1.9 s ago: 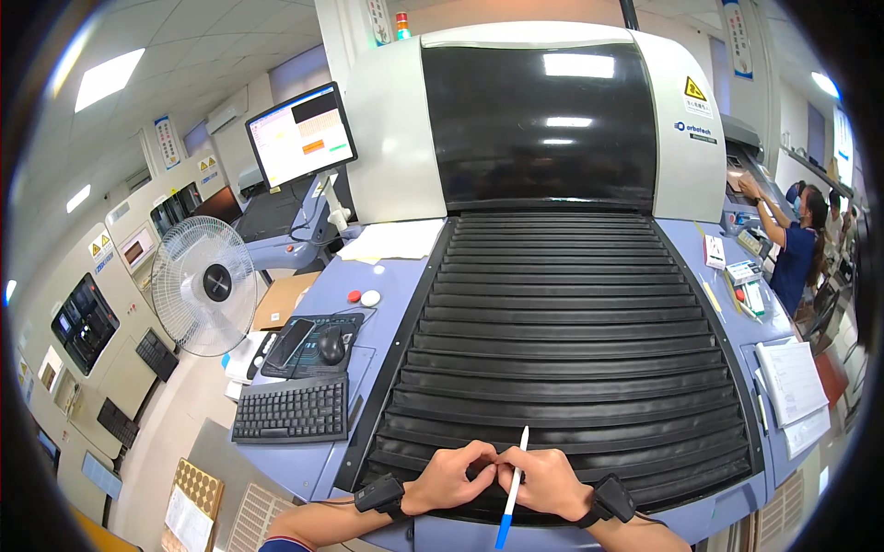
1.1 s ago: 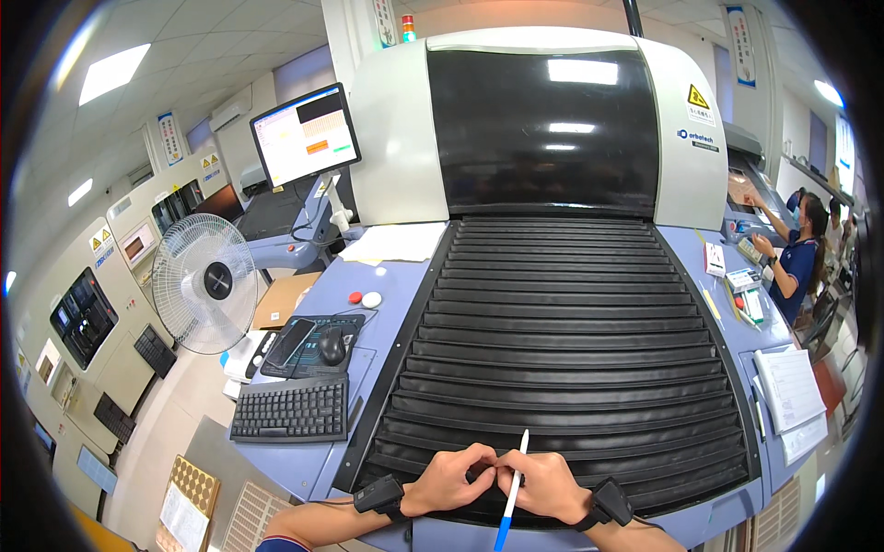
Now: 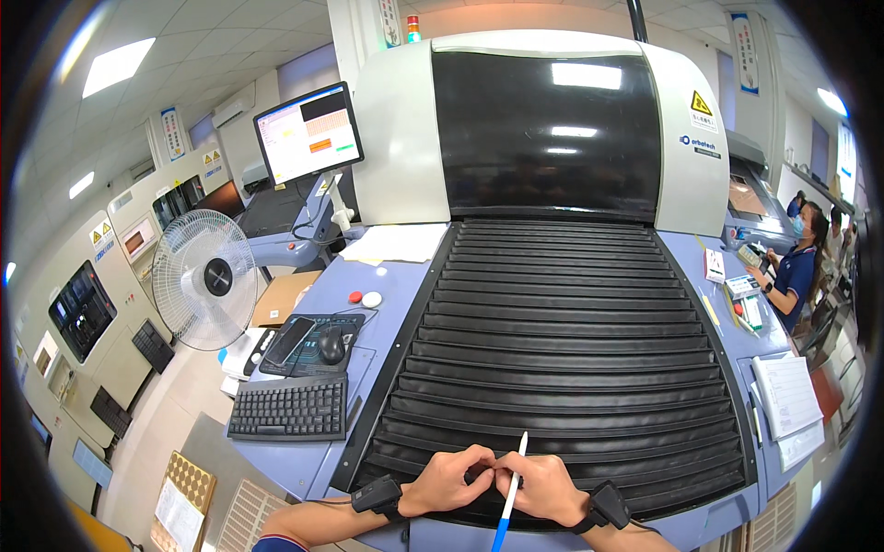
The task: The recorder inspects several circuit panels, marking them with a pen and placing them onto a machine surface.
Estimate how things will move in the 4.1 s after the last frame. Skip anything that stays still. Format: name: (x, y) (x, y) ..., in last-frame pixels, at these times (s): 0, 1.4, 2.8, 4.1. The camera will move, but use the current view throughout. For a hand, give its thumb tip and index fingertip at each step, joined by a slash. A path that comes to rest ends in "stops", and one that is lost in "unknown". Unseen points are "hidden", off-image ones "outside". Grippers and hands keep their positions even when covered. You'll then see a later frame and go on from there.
white pen with blue cap: (511, 493) (609, 402) (689, 337) (586, 447)
copper circuit panel: hidden (546, 309) (547, 343) (551, 369)
left hand: (492, 473)/(492, 459) (416, 383)/(401, 360) (494, 404)/(478, 356) (371, 423)/(348, 393)
right hand: (497, 475)/(503, 470) (600, 382)/(609, 371) (668, 334)/(665, 332) (561, 443)/(589, 416)

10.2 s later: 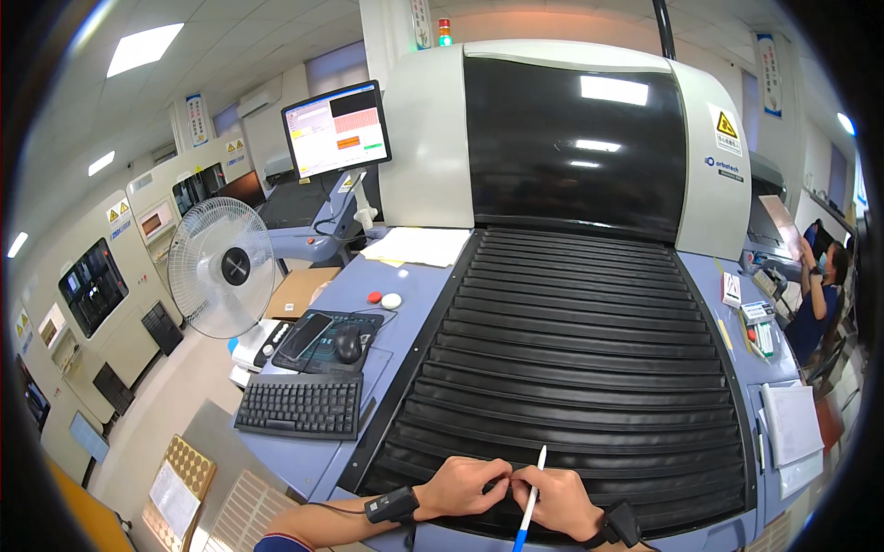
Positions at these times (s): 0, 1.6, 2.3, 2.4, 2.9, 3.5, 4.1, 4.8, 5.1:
white pen with blue cap: (532, 500) (532, 500) (601, 453) (609, 441) (620, 421) hidden hidden (661, 514) (645, 526)
copper circuit panel: hidden hidden (556, 320) (556, 320) (555, 372) (370, 449) (298, 474) (410, 504) (420, 508)
left hand: (506, 482)/(507, 473) (506, 481)/(507, 473) (453, 400)/(440, 371) (448, 401)/(426, 366) (435, 363)/(429, 355) (390, 514)/(363, 471) (330, 534)/(306, 487) (258, 518)/(243, 487) (259, 519)/(230, 472)
right hand: (514, 487)/(515, 479) (516, 486)/(516, 477) (589, 424)/(590, 421) (597, 415)/(600, 411) (608, 419)/(617, 389) outside/(627, 495) (679, 467)/(667, 469) (612, 518)/(614, 517) (602, 524)/(605, 523)

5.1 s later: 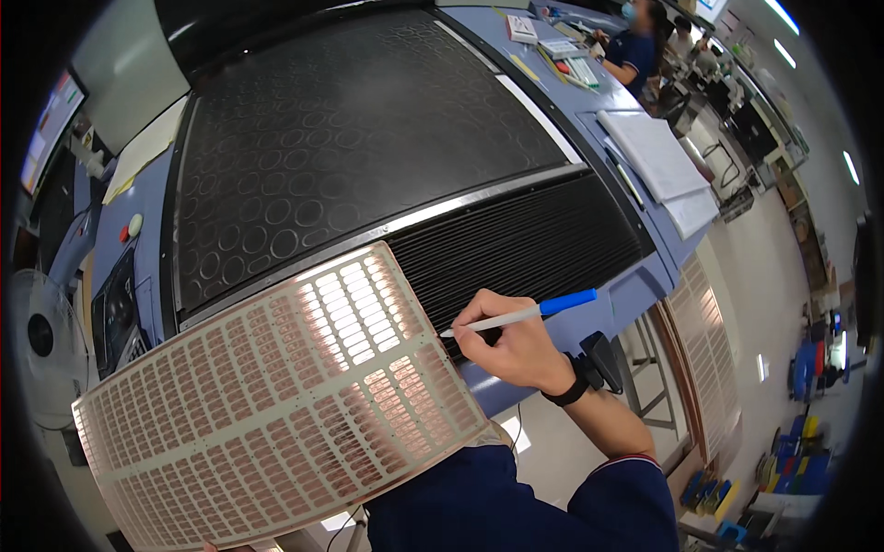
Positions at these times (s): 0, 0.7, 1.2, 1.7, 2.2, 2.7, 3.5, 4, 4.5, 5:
white pen with blue cap: (518, 315) (522, 311) (564, 299) (563, 282) (579, 281) (629, 355) (657, 405) (695, 425) (755, 478) (698, 417)
copper circuit panel: (283, 411) (277, 409) (218, 549) outside (268, 551) outside hidden hidden hidden hidden
copper circuit panel: (706, 352) (706, 352) hidden hidden hidden hidden (697, 347) (697, 354) (796, 329) (719, 168)
left hand: (210, 541)/(167, 522) (198, 543)/(183, 527) outside outside outside outside (237, 527)/(227, 520) (179, 492)/(162, 472) (207, 476)/(191, 459) (208, 484)/(192, 454)
right hand: (460, 333)/(463, 330) (463, 334)/(466, 333) (507, 305)/(512, 306) (515, 281)/(519, 292) (536, 272)/(533, 277) (724, 301)/(720, 297) (670, 398)/(673, 393) (702, 400)/(693, 394) (775, 433)/(771, 428) (704, 328)/(709, 311)

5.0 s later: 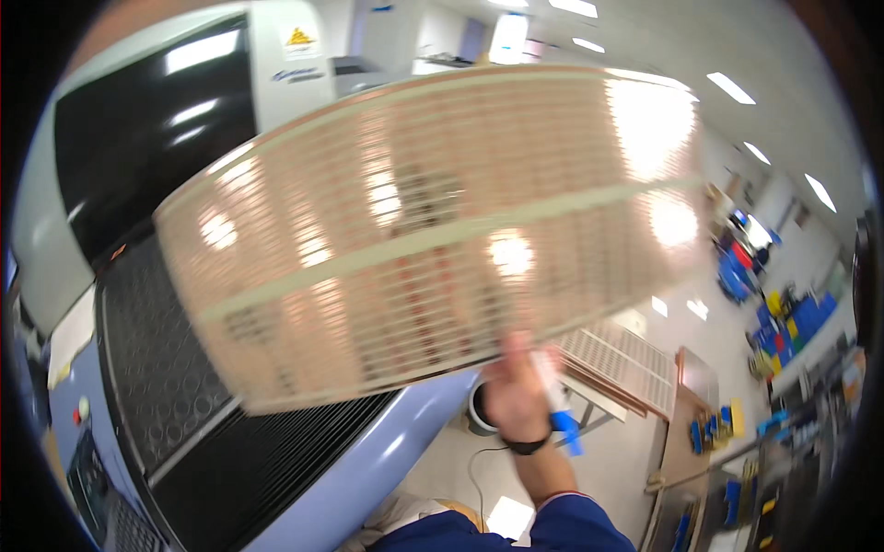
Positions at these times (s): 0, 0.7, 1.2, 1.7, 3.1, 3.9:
white pen with blue cap: (557, 403) (408, 467) (335, 362) (282, 308) (274, 412) (271, 450)
copper circuit panel: (435, 237) (384, 196) (249, 321) (212, 326) (219, 350) (138, 277)
right hand: (512, 342)/(513, 327) (334, 404)/(333, 418) (268, 357)/(258, 347) (246, 317)/(236, 326) (256, 428)/(254, 382) (244, 447)/(216, 423)

